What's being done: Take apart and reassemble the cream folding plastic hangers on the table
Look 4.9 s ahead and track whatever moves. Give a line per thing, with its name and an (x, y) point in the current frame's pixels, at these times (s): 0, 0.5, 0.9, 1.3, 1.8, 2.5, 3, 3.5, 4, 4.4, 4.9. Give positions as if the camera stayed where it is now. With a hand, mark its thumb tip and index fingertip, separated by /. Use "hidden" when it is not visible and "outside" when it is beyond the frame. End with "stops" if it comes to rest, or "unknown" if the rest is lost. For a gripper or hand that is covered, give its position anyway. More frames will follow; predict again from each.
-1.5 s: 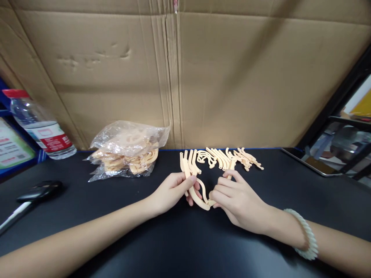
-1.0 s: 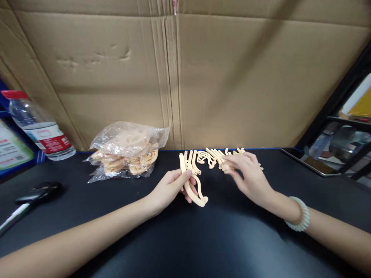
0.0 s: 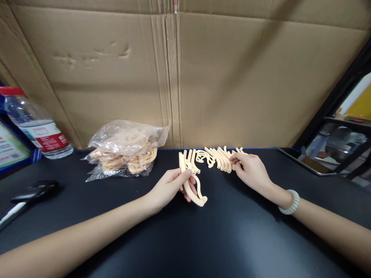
cream curved hanger arm: (187, 187) (187, 187) (190, 189) (193, 189) (191, 192) (187, 187) (186, 186) (185, 187) (184, 196) (181, 204) (178, 206)
cream hanger hook: (198, 181) (198, 182) (199, 185) (203, 182) (206, 185) (207, 213) (206, 221) (194, 245) (189, 258) (185, 263) (179, 257)
small cream hanger clip: hidden hidden hidden hidden hidden (196, 188) (201, 189) (226, 188) (230, 198) (227, 203) (224, 207)
left hand: (195, 169)/(195, 184) (195, 169)/(195, 183) (199, 171)/(199, 187) (204, 180)/(204, 177) (202, 177)/(201, 180) (198, 178)/(195, 188) (196, 177)/(196, 185) (196, 178)/(194, 185) (196, 187)/(201, 185) (198, 192)/(197, 194) (196, 193)/(190, 197)
right hand: (239, 163)/(231, 163) (237, 163)/(230, 165) (220, 200)/(202, 198) (217, 205)/(202, 204) (217, 201)/(203, 201) (216, 186)/(206, 179) (220, 182)/(208, 166) (219, 173)/(211, 167) (212, 181)/(209, 189) (209, 189)/(208, 200) (206, 192)/(209, 204)

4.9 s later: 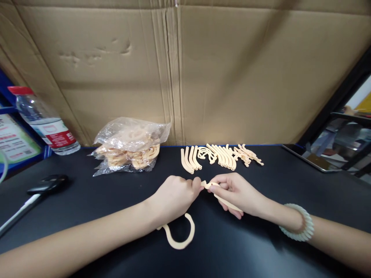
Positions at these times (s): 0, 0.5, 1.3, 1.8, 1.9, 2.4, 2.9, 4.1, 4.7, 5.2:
cream curved hanger arm: (180, 199) (179, 199) (173, 189) (181, 181) (184, 178) (188, 176) (191, 187) (174, 163) (179, 159) (179, 157)
cream hanger hook: (181, 246) (179, 253) (178, 251) (214, 207) (217, 193) (226, 184) (224, 191) (228, 172) (249, 160) (211, 155)
small cream hanger clip: (224, 200) (220, 190) (246, 144) (243, 146) (243, 147) (243, 147) (243, 147) (243, 147) hidden hidden
left hand: (197, 188)/(191, 192) (196, 185)/(190, 188) (191, 163)/(189, 175) (182, 155)/(180, 162) (182, 155)/(179, 162) (183, 158)/(180, 157) (205, 195)/(206, 193) (184, 172)/(194, 175) (184, 177)/(188, 174) (189, 177)/(193, 175)
right hand: (207, 186)/(210, 198) (209, 187)/(217, 200) (254, 144)/(247, 144) (236, 161)/(226, 162) (226, 176)/(216, 174) (215, 187)/(212, 184) (215, 189)/(211, 190) (220, 174)/(213, 175) (239, 159)/(232, 157) (225, 171)/(204, 165)

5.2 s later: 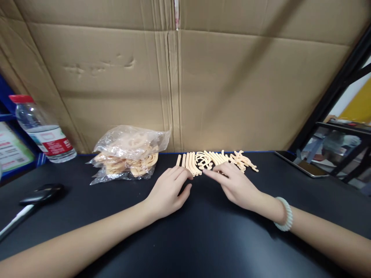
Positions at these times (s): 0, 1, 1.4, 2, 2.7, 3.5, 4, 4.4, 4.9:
left hand: (188, 184)/(192, 182) (195, 201)/(202, 204) (201, 207)/(200, 212) (193, 200)/(203, 203) (195, 195)/(201, 197) (196, 196)/(199, 204) (183, 176)/(177, 180) (179, 177)/(175, 180) (180, 177)/(177, 180)
right hand: (222, 178)/(203, 173) (215, 199)/(196, 204) (212, 205)/(199, 206) (214, 200)/(197, 201) (215, 196)/(197, 195) (215, 195)/(197, 196) (215, 196)/(206, 195) stops

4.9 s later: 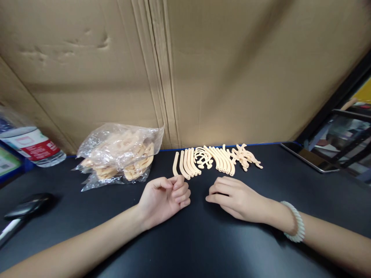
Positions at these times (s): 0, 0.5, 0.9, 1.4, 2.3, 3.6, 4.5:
cream curved hanger arm: (175, 166) (175, 166) (175, 166) (175, 166) (174, 171) (186, 173) (184, 180)
cream hanger hook: (203, 158) (203, 158) (203, 158) (203, 158) (204, 159) (217, 164) (220, 164)
left hand: (175, 187)/(172, 190) (176, 185)/(174, 189) (180, 189)/(178, 190) (181, 192)/(184, 193) (179, 185)/(183, 184) (185, 193)/(192, 190) (191, 191)/(184, 169)
right hand: (217, 200)/(207, 201) (217, 199)/(207, 202) (217, 199)/(207, 202) (220, 188)/(209, 188) (211, 187)/(200, 171) (219, 176)/(213, 178) (217, 178)/(223, 175)

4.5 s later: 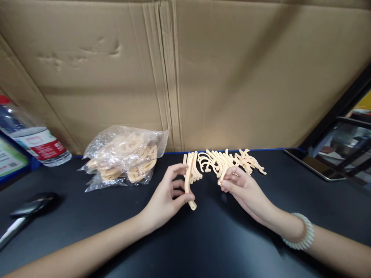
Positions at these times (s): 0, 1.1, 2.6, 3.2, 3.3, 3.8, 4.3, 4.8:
cream curved hanger arm: (187, 184) (180, 210) (184, 211) (188, 188) (186, 186) (183, 182) stops
cream hanger hook: (224, 168) (217, 180) (218, 183) (205, 183) (202, 181) (199, 179) (202, 178) (203, 176)
cream curved hanger arm: (234, 164) (234, 164) (234, 164) (234, 164) (234, 164) (234, 165) (235, 164) (236, 156)
left hand: (195, 195)/(188, 173) (203, 207)/(193, 210) (209, 214)/(203, 212) (207, 202)/(197, 196) (205, 197)/(195, 193) (201, 193)/(192, 191) (203, 196)/(195, 194) (200, 190)/(197, 191)
right hand: (221, 182)/(227, 180) (212, 199)/(211, 201) (209, 200)/(215, 202) (216, 188)/(213, 187) (222, 180)/(218, 180) (236, 176)/(232, 170) (236, 176)/(235, 179) (240, 159)/(239, 159)

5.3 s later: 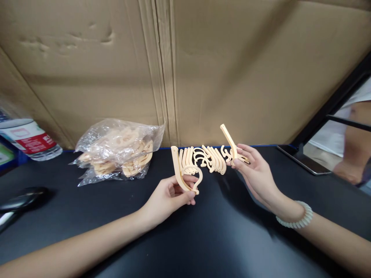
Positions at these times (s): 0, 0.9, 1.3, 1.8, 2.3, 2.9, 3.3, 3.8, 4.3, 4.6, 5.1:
cream curved hanger arm: (179, 175) (173, 187) (176, 188) (177, 183) (175, 180) (180, 200) (179, 196) (184, 192) (182, 185) stops
cream hanger hook: (199, 171) (187, 189) (190, 191) (197, 178) (201, 168) (204, 183) (202, 180) (208, 175) (205, 167) stops
cream curved hanger arm: (231, 143) (219, 175) (222, 179) (219, 179) (225, 179) (225, 201) (224, 199) (231, 196) (227, 187) (227, 185) (226, 182)
left hand: (199, 193)/(196, 185) (202, 199)/(198, 196) (202, 205)/(200, 200) (202, 198)/(197, 196) (198, 188)/(193, 189) (174, 176)/(172, 166) (192, 207)/(197, 209) (193, 211)/(204, 207) (193, 208)/(203, 198) stops
right hand: (233, 158)/(237, 146) (207, 193)/(205, 184) (207, 196)/(205, 191) (206, 198)/(206, 191) (210, 187)/(213, 188) (236, 165)/(234, 172) (212, 203)/(217, 204) (217, 194)/(223, 198) (212, 185)/(216, 189) (212, 185)/(214, 186) (212, 183)/(214, 183)

